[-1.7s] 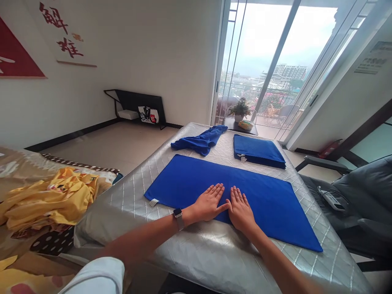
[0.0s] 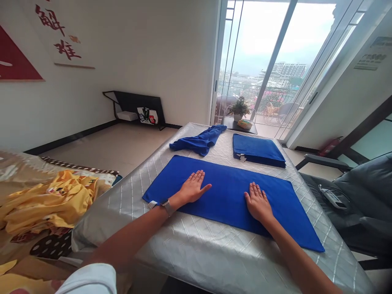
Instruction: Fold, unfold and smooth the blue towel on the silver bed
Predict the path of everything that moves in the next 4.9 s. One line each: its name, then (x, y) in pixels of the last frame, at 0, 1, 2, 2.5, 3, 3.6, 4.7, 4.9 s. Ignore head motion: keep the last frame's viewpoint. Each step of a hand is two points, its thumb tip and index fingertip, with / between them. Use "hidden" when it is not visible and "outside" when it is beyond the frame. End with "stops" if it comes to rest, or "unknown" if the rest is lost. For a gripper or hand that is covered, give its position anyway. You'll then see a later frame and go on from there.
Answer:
left hand: (210, 186)/(205, 174) (227, 172)/(223, 163) unknown
right hand: (247, 194)/(251, 185) (236, 176)/(238, 170) (281, 185)/(285, 181) (282, 185)/(285, 181) (231, 174)/(234, 168) (273, 183)/(277, 178) stops

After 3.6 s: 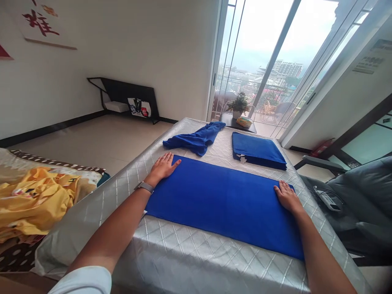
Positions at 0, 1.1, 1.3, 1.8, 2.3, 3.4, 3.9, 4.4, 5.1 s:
left hand: (179, 160)/(172, 154) (224, 174)/(219, 165) (202, 165)/(197, 157) (184, 159)/(176, 153) (184, 159)/(177, 152) (183, 159)/(178, 153) (184, 158)/(177, 152) (183, 158)/(177, 153) (181, 157)/(176, 149)
right hand: (274, 186)/(278, 180) (276, 186)/(279, 181) (276, 186)/(280, 181) (277, 187)/(280, 181) (231, 177)/(234, 168) (223, 188)/(229, 177) (289, 204)/(295, 198) (226, 203)/(230, 189) (288, 224)/(292, 211)

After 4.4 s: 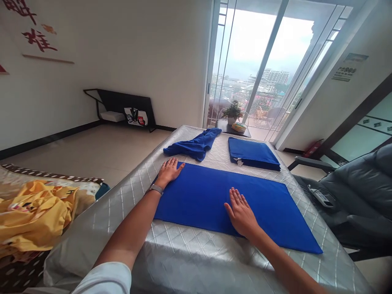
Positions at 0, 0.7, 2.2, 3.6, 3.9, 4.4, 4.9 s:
left hand: (183, 164)/(177, 159) (182, 163)/(176, 156) (165, 205)/(157, 188) (203, 202)/(200, 187) (220, 204)/(216, 186) (170, 192)/(163, 179) (171, 193)/(164, 179)
right hand: (226, 204)/(230, 191) (284, 221)/(287, 209) (276, 218)/(277, 207) (283, 210)/(287, 202) (283, 211)/(286, 202) (283, 210)/(287, 202) (244, 195)/(244, 185)

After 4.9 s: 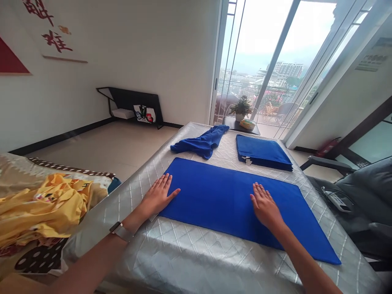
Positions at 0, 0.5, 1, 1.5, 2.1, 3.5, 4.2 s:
left hand: (178, 190)/(171, 176) (177, 191)/(171, 176) (176, 189)/(170, 176) (237, 190)/(232, 177) (190, 164)/(183, 157) stops
right hand: (253, 196)/(253, 185) (253, 194)/(256, 185) (285, 198)/(289, 191) (285, 198)/(289, 190) (285, 198)/(289, 191) (286, 189)/(289, 183) (246, 182)/(247, 175)

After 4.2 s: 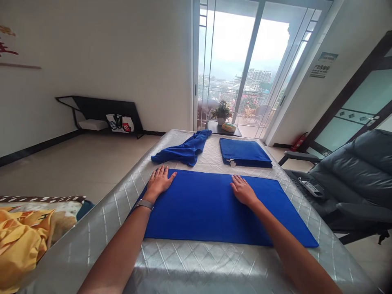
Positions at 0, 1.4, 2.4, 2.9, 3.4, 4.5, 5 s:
left hand: (175, 174)/(166, 167) (221, 185)/(217, 176) (169, 170)/(160, 165) (169, 170)/(160, 165) unknown

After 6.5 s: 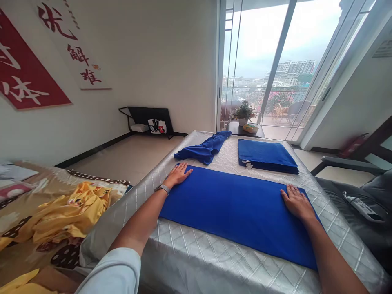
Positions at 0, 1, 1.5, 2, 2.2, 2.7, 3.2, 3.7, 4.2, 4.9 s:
left hand: (192, 171)/(188, 164) (189, 169)/(185, 163) (187, 170)/(183, 163) (198, 168)/(198, 163) (230, 185)/(230, 176) (211, 175)/(205, 168) (193, 170)/(187, 164) (194, 170)/(187, 163) (193, 170)/(187, 163) (227, 186)/(226, 176)
right hand: (283, 191)/(288, 185) (228, 182)/(232, 176) (283, 193)/(287, 185) (284, 192)/(288, 185) (284, 192)/(288, 185) (284, 193)/(288, 186) (286, 193)/(290, 186) (230, 181)/(232, 174) (270, 188)/(274, 182) (287, 191)/(294, 186)

